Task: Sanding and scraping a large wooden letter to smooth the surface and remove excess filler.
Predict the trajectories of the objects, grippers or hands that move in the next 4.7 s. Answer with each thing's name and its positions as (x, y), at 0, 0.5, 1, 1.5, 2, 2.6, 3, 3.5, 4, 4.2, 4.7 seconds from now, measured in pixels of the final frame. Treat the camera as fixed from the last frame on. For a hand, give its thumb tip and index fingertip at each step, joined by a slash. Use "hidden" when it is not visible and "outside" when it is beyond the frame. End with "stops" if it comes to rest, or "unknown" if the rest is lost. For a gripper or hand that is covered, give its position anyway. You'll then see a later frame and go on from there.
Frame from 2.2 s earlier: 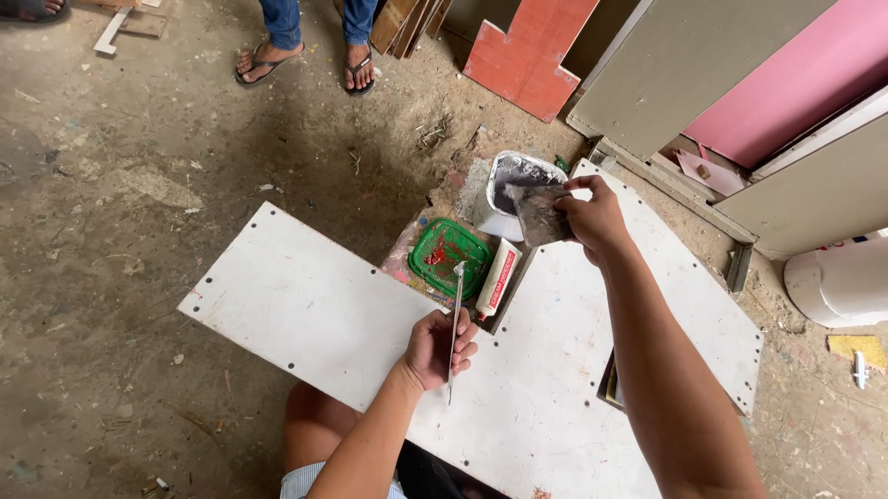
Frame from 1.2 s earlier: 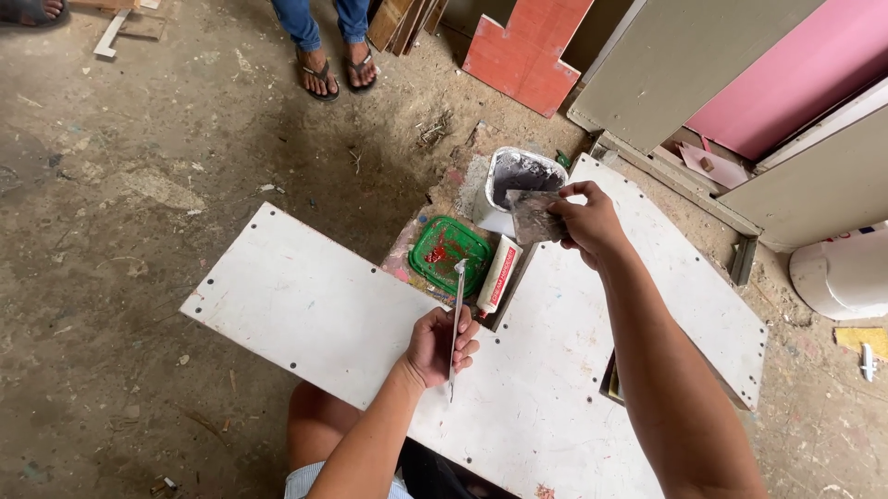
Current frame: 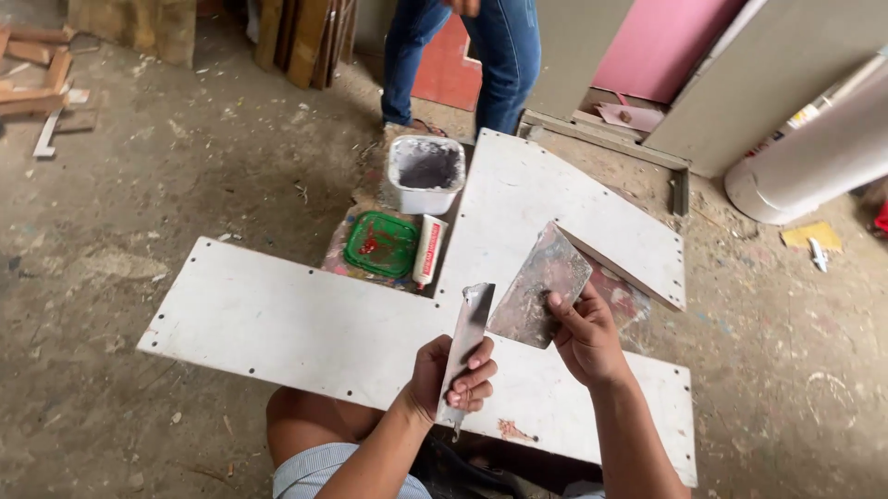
long narrow metal scraper blade with hooked end: (466, 353) (540, 431) (562, 414) (571, 426) (575, 419) (582, 431) (597, 424) (616, 439) (604, 424) (596, 418) (561, 440)
wide rectangular metal scraper: (541, 288) (602, 347) (680, 390) (699, 403) (695, 400) (652, 408) (643, 407) (648, 405) (648, 397) (654, 392) (722, 456)
left hand: (461, 353)/(469, 367) (543, 427)/(544, 442) (560, 426)/(539, 440) (569, 443)/(548, 448) (567, 439)/(552, 442) (574, 441)/(580, 423) (575, 440)/(594, 420) (599, 454)/(606, 429) (585, 438)/(594, 417) (568, 435)/(579, 414) (563, 437)/(552, 459)
right hand: (553, 299)/(561, 297) (610, 358)/(618, 348) (686, 418)/(699, 408) (702, 431)/(721, 420) (695, 429)/(711, 411) (667, 430)/(677, 401) (651, 424)/(672, 417) (653, 415)/(669, 397) (652, 408)/(673, 409) (658, 407)/(677, 404) (723, 478)/(754, 464)

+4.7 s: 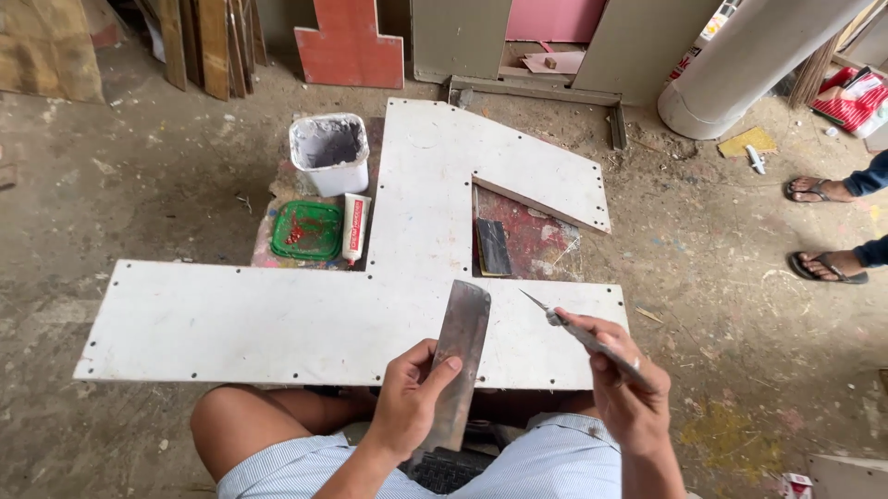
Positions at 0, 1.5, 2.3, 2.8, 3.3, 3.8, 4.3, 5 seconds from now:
long narrow metal scraper blade with hooked end: (457, 363) (471, 380) (461, 382) (466, 372) (463, 362) (464, 367) (460, 371) (459, 377)
wide rectangular metal scraper: (590, 341) (546, 337) (547, 318) (544, 323) (534, 358) (550, 347) (537, 355) (534, 344)
left hand: (458, 360)/(450, 381) (464, 373)/(465, 357) (456, 367)/(464, 373) (458, 370)/(458, 353) (453, 354)/(461, 346) (458, 372)/(453, 357) (454, 374)/(447, 362) (452, 382)/(445, 366)
right hand: (599, 362)/(607, 339) (584, 375)/(526, 336) (589, 346)/(526, 323) (566, 339)/(522, 319) (545, 371)/(515, 343) (563, 361)/(552, 323) (536, 370)/(518, 337) (539, 359)/(518, 333)

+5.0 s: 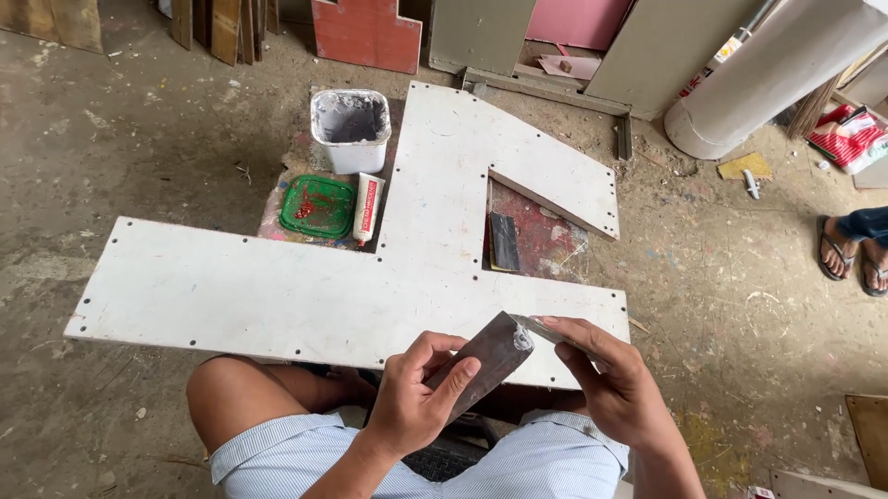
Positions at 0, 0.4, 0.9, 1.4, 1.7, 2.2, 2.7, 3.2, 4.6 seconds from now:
long narrow metal scraper blade with hooked end: (480, 363) (474, 355) (486, 357) (479, 357) (466, 351) (492, 346) (476, 333) (562, 400) (466, 326)
wide rectangular metal scraper: (558, 337) (564, 349) (561, 361) (551, 357) (541, 361) (558, 329) (530, 365) (569, 318) (541, 384)
left hand: (474, 367)/(466, 351) (466, 353)/(460, 342) (478, 363)/(469, 349) (471, 362)/(462, 347) (458, 344)/(453, 334) (483, 336)/(470, 335) (466, 320)/(457, 320) (547, 373)/(537, 372) (457, 319)/(439, 315)
right hand: (561, 352)/(544, 325) (579, 365)/(549, 340) (568, 376)/(552, 333) (554, 372)/(535, 330) (549, 367)/(529, 330) (584, 345)/(575, 304) (547, 348)/(537, 358) (582, 291)/(532, 304) (547, 369)/(533, 352)

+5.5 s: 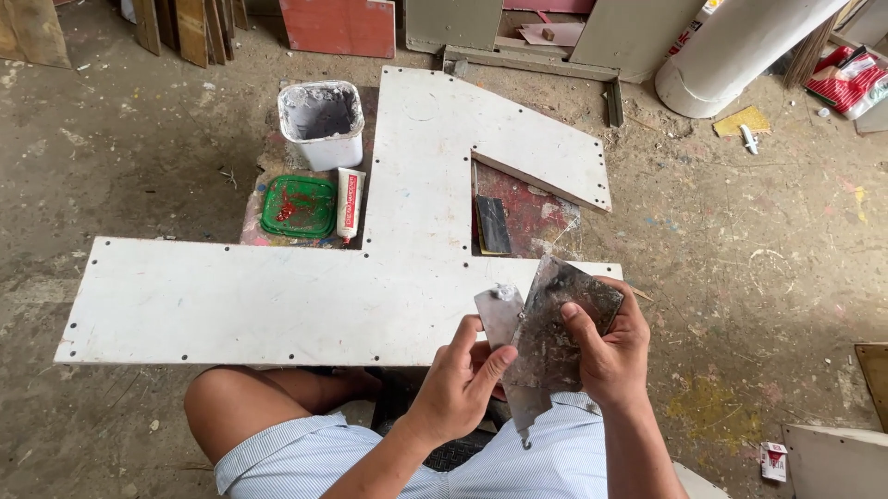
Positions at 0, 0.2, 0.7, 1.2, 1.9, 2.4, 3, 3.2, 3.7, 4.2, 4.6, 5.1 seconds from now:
long narrow metal scraper blade with hooked end: (512, 358) (505, 365) (477, 371) (433, 264) (395, 257) (392, 261) (387, 292) (418, 323) (346, 322) (365, 294) (371, 272) (291, 245)
wide rectangular metal scraper: (562, 324) (556, 322) (534, 307) (508, 243) (433, 242) (439, 301) (440, 241) (417, 229) (436, 272) (390, 319) (451, 240) (411, 290)
left hand: (509, 353)/(492, 348) (508, 358)/(486, 355) (488, 352)/(476, 342) (412, 249)/(416, 251) (378, 247)/(383, 255) (364, 244)/(367, 249) (369, 271)/(368, 271) (398, 300)/(410, 297) (349, 290)/(366, 290) (354, 264)/(362, 272) (347, 265)/(347, 274) (263, 244)/(265, 251)
right hand: (571, 308)/(588, 288) (568, 306)/(585, 286) (547, 288)/(564, 270) (532, 244)/(528, 229) (425, 262)/(419, 264) (432, 288)/(427, 291) (441, 208)/(424, 219) (399, 217)/(393, 225) (436, 258)/(436, 243) (397, 289)/(406, 255) (469, 247)/(472, 221) (407, 273)/(421, 300)

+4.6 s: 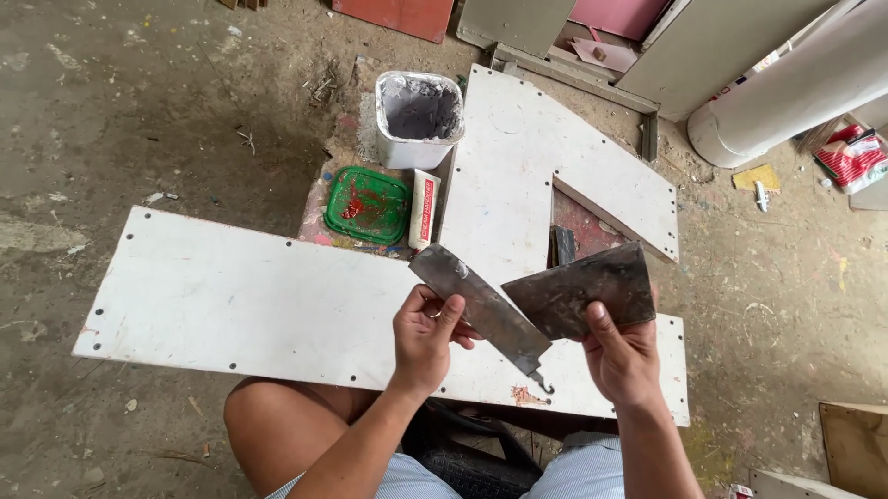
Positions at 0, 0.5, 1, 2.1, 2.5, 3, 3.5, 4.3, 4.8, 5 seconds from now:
long narrow metal scraper blade with hooked end: (481, 309) (389, 261) (268, 258) (291, 255) (365, 256) (430, 282) (426, 284) (424, 285) (306, 251) (305, 251)
wide rectangular metal scraper: (583, 292) (517, 334) (407, 245) (400, 223) (427, 215) (452, 233) (445, 229) (463, 222) (436, 219) (414, 212)
left hand: (457, 298)/(451, 305) (359, 256)/(356, 263) (227, 252)/(239, 255) (256, 246)/(271, 252) (338, 242)/(341, 242) (407, 266)/(404, 259) (404, 265)/(403, 259) (402, 266)/(400, 259) (278, 248)/(269, 248) (276, 248)/(268, 248)
right hand: (605, 305)/(616, 279) (518, 316)/(523, 344) (378, 220)/(384, 216) (381, 198)/(390, 201) (434, 214)/(414, 192) (470, 257)/(444, 233) (464, 252)/(437, 232) (474, 256)/(439, 242) (420, 234)/(388, 217) (395, 235)/(371, 222)

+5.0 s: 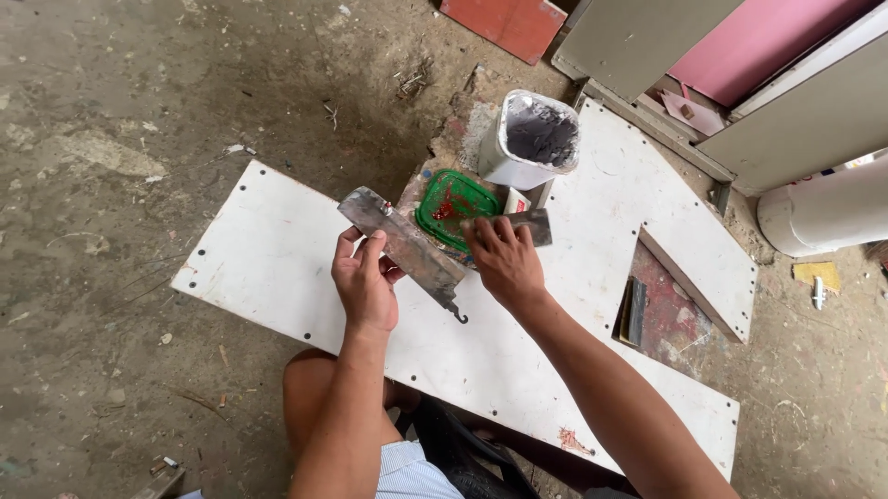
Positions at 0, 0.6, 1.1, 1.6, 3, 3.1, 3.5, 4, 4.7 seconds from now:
long narrow metal scraper blade with hooked end: (402, 244) (495, 282) (670, 403) (737, 464) (746, 486) (753, 484) (747, 483) (734, 485) (736, 486)
wide rectangular metal scraper: (511, 231) (645, 315) (671, 444) (699, 480) outside outside outside outside outside
left hand: (378, 235)/(369, 233) (477, 276)/(469, 256) (665, 412)/(657, 384) (746, 492)/(733, 464) (746, 470)/(732, 447) (751, 472)/(738, 459) (746, 472)/(733, 462) (735, 471)/(722, 466) (735, 474)/(720, 476)
right hand: (485, 249)/(466, 231) (674, 309)/(670, 294) (703, 430)/(696, 405) (729, 461)/(725, 445) outside/(806, 496) outside/(795, 497) outside/(776, 498) outside/(766, 497) outside/(775, 496)

